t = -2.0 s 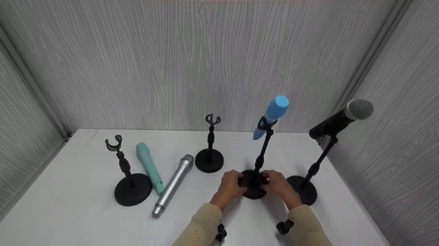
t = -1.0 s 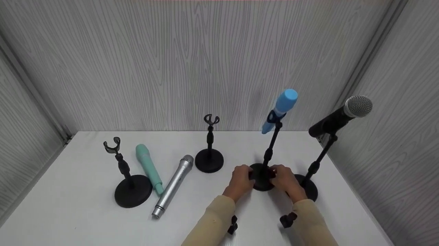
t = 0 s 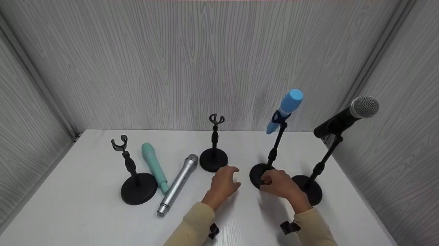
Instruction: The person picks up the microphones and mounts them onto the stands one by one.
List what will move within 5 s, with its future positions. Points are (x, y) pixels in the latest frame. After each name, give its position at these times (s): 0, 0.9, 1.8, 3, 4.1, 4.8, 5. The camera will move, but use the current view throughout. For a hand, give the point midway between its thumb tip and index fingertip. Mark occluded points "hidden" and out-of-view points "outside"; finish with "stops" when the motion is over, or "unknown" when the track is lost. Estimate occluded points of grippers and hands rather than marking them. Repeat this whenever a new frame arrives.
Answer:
black microphone stand: (215, 146) (215, 146) (215, 146) (214, 148) (219, 174) (222, 186) (223, 187)
left hand: (235, 172) (182, 171) (181, 173) (181, 175) (178, 174) stops
right hand: (259, 180) (252, 181) (233, 168) (211, 154) (216, 182) (220, 193) (220, 192)

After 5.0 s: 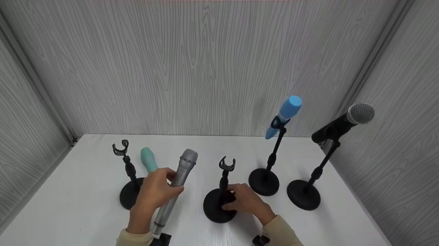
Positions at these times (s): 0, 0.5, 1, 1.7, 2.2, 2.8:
silver microphone: (176, 189) (176, 189) (177, 188) (185, 182) (188, 180) (197, 169)
left hand: (178, 178) (178, 178) (179, 177) (186, 172) (189, 171) (198, 161)

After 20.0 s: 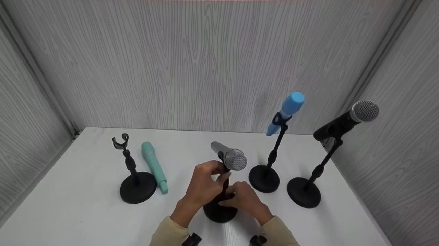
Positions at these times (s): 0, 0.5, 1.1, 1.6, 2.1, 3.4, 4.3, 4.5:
silver microphone: (228, 155) (228, 152) (231, 146) (232, 141) stops
left hand: (226, 169) (226, 167) (227, 160) (229, 155) stops
right hand: (220, 199) (220, 199) (221, 199) (221, 199) (221, 199) (219, 179) stops

